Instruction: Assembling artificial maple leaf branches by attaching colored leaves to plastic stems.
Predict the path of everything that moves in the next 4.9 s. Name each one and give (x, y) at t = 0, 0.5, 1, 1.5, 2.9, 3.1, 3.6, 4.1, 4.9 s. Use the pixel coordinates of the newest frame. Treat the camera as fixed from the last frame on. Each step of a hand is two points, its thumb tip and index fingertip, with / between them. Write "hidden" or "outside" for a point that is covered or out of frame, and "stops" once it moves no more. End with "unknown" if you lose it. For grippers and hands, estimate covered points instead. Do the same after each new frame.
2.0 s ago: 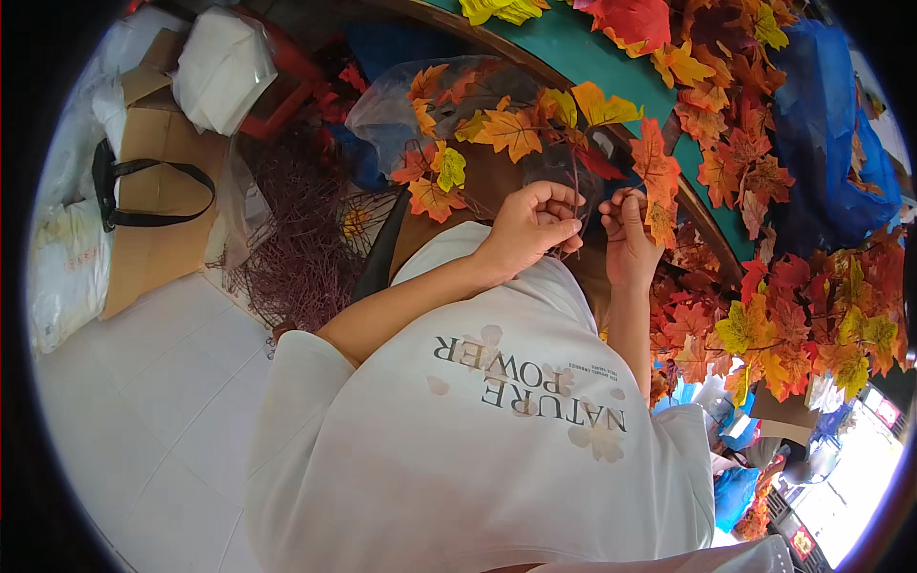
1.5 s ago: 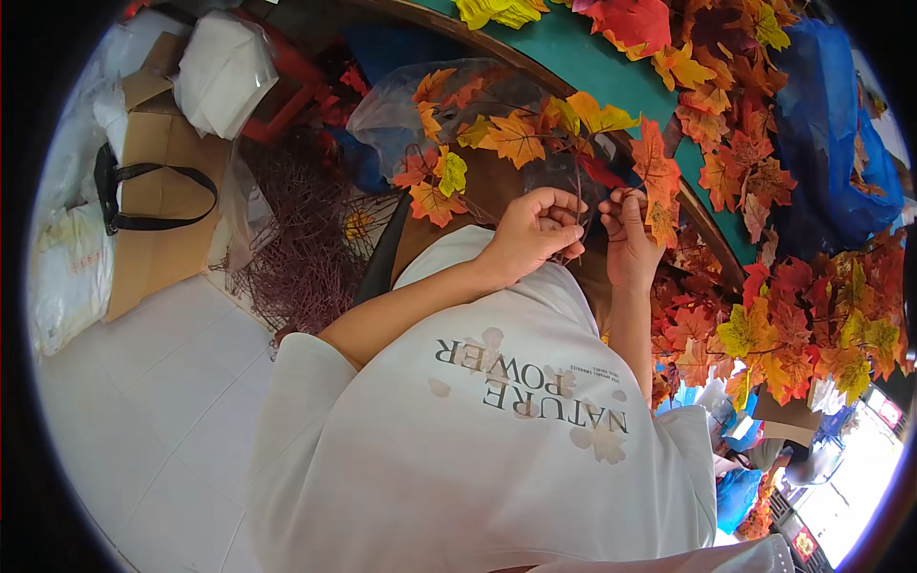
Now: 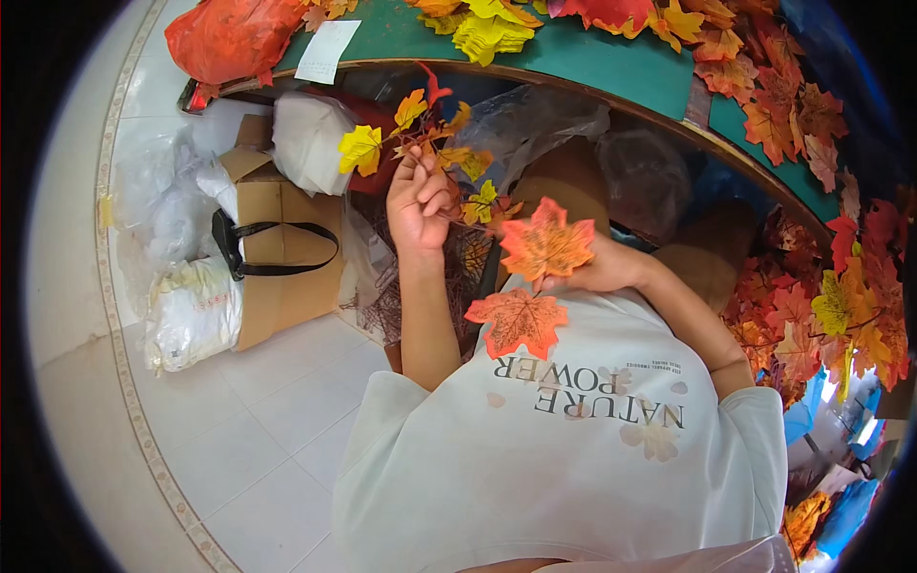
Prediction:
artificial maple branch with multicolored leaves: (437, 155) (408, 169) (414, 183) (435, 104) (588, 200) (601, 196) (594, 199) (611, 196) (614, 210)
orange two-leaf sprig: (533, 279) (846, 87) hidden hidden hidden hidden hidden hidden hidden
left hand: (417, 165)/(413, 150) (328, 204)/(336, 173) (319, 244)/(329, 197) (302, 191)/(306, 168) (372, 197)/(381, 189) (373, 192)/(382, 184) (364, 193)/(372, 182) (369, 189)/(380, 176) (355, 199)/(371, 187)
right hand: (552, 293)/(527, 247) (821, 97)/(820, 89) (469, 182)/(473, 159) (490, 138)/(485, 129) (752, 230)/(747, 212) (760, 236)/(760, 220) (772, 240)/(779, 226) (771, 240)/(778, 228) (775, 249)/(782, 238)

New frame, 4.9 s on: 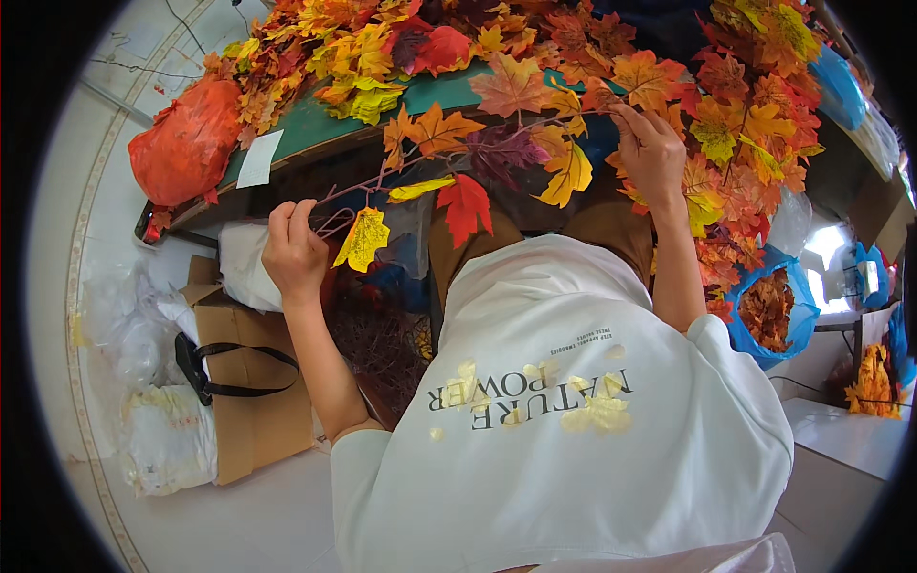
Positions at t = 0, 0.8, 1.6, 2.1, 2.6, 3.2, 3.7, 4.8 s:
artificial maple branch with multicolored leaves: (480, 143) (469, 150) (487, 141) (472, 129) (472, 123) (496, 123) (499, 128) (500, 134)
left hand: (298, 221)/(310, 202) (289, 224)/(303, 208) (292, 222)/(302, 201) (303, 219)/(310, 207) (314, 221)/(323, 207) (317, 218)/(324, 208) (317, 217)/(324, 208) (319, 211)/(326, 202)
right hand: (619, 117)/(617, 106) (628, 114)/(626, 102) (610, 124)/(610, 113) (581, 82)/(566, 66) (603, 75)/(594, 63) (632, 70)/(632, 67) (635, 80)/(649, 59) (666, 102)/(669, 84)

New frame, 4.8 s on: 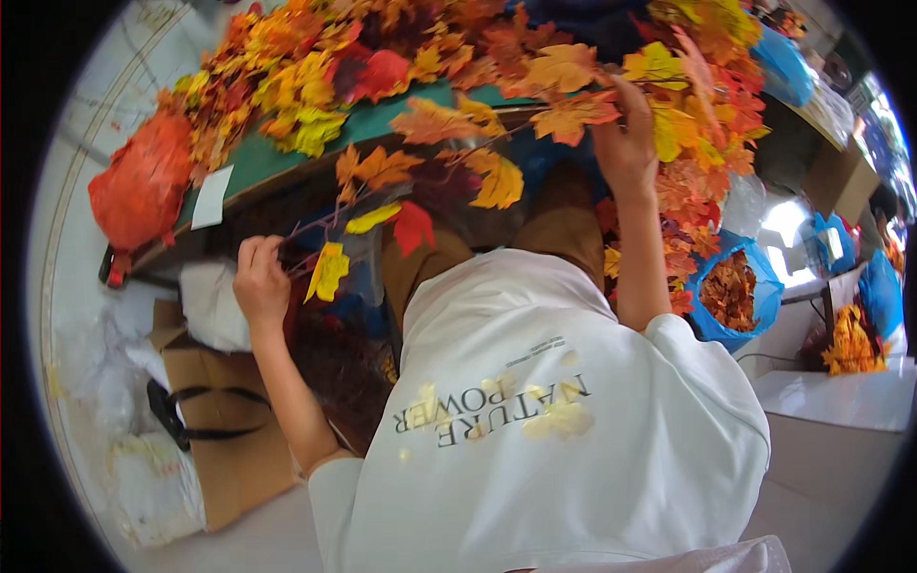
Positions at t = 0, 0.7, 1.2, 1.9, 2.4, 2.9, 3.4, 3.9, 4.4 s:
artificial maple branch with multicolored leaves: (437, 158) (420, 173) (424, 164) (413, 172) (419, 175) (437, 223) (428, 227) (441, 204) (436, 210)
left hand: (271, 249)/(277, 240) (255, 249)/(262, 239) (251, 251)/(257, 239) (252, 251)/(258, 240) (257, 250)/(264, 240) (282, 250)/(287, 245) (286, 251)/(293, 245) (320, 286)/(327, 273) (399, 253)/(398, 228)
right hand: (602, 107)/(603, 88) (606, 109)/(606, 98) (598, 111)/(605, 106) (596, 114)/(605, 108) (587, 115)/(595, 114) (560, 182)/(572, 176) (450, 254)/(442, 240) (475, 206)/(467, 194) (467, 220)/(450, 214)

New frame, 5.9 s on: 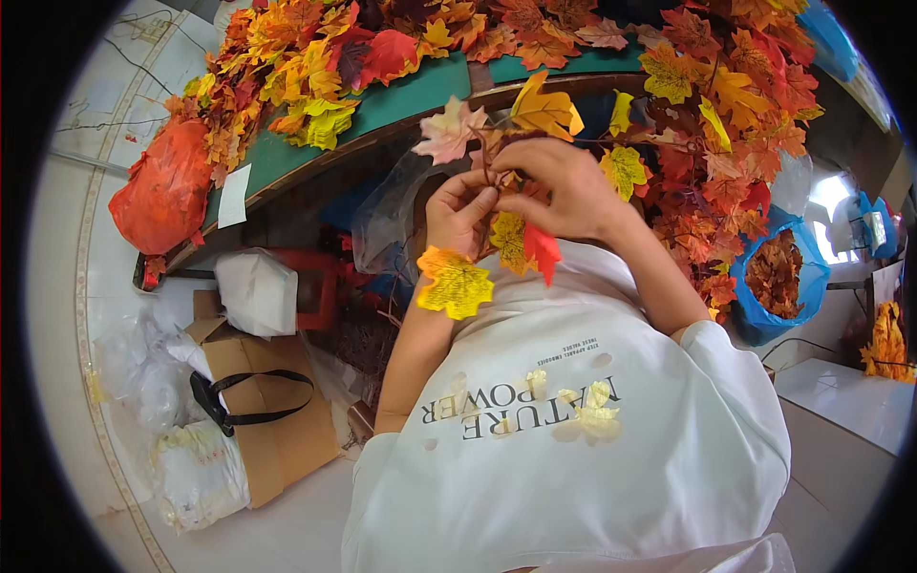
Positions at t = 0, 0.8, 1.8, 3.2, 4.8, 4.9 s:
artificial maple branch with multicolored leaves: (516, 179) (503, 208) (497, 206) (516, 208) (506, 212) (506, 203)
coral-orange maple leaf sprig: hidden hidden hidden outside (551, 9) (562, 8)
left hand: (494, 190)/(492, 175) (510, 218)/(508, 207) (464, 228)/(461, 218) (498, 226)/(500, 217) (485, 212)/(484, 201) (480, 207)/(479, 195)
right hand: (517, 185)/(512, 158) (526, 208)/(517, 199) (492, 249)/(474, 217) (571, 50)/(556, 40) (551, 1)/outside outside

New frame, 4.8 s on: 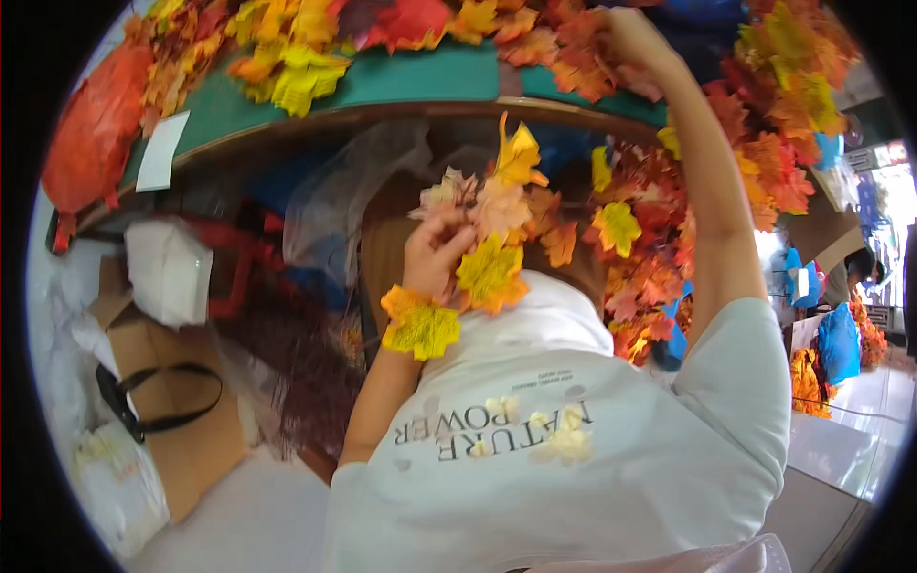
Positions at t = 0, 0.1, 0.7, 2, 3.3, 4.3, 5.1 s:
artificial maple branch with multicolored leaves: (494, 236) (497, 227) (494, 236) (447, 241) (447, 239) (486, 237) (492, 239)
coral-orange maple leaf sprig: (595, 36) (605, 39) (630, 61) (491, 190) (488, 196) (526, 246) (533, 278)
left hand: (471, 231)/(471, 218) (468, 225)/(467, 210) (471, 229)/(466, 211) (460, 228)/(447, 208) (461, 226)/(453, 208) (474, 272)/(476, 260) (473, 259)/(470, 252)
right hand: (596, 27)/(593, 22) (615, 13)/(618, 16) outside (473, 210)/(473, 203) (469, 220)/(468, 213) (519, 257)/(511, 244) (609, 37)/(613, 37)

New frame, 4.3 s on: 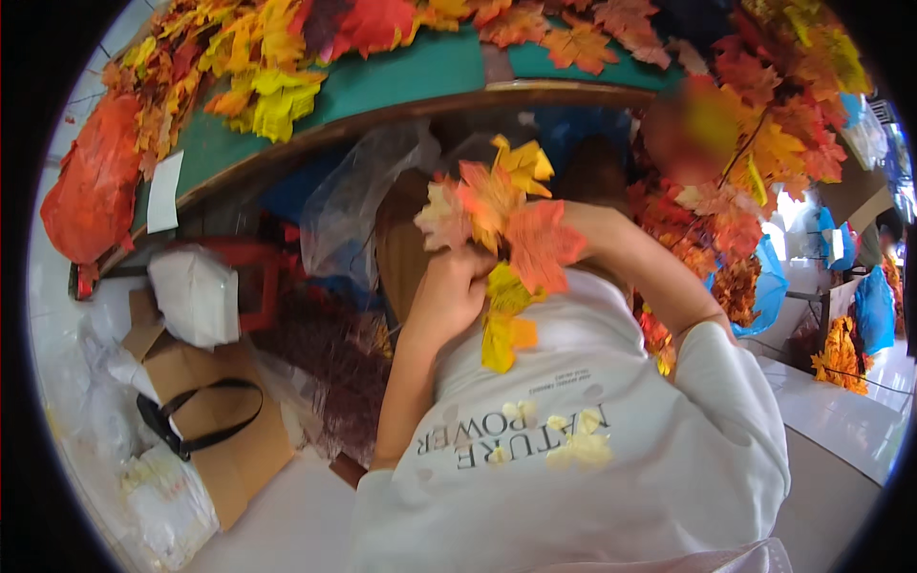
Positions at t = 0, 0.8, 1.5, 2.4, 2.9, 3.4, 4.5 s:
artificial maple branch with multicolored leaves: (494, 236) (502, 236) (470, 208) (457, 205) (446, 206) (455, 210) (463, 204)
coral-orange maple leaf sprig: (539, 241) (550, 274) (409, 207) (395, 212) (389, 209) (395, 215) (410, 204)
left hand: (486, 275)/(487, 261) (484, 259)/(481, 252) (456, 238)/(459, 219) (433, 230)/(443, 221) (442, 237)/(433, 220) (447, 238)/(439, 220) (461, 236)/(455, 210)
right hand: (531, 256)/(521, 242) outside (612, 23)/(612, 22) (298, 66)/(290, 19) (342, 42)/(317, 4) (460, 1)/outside (391, 9)/(391, 8)

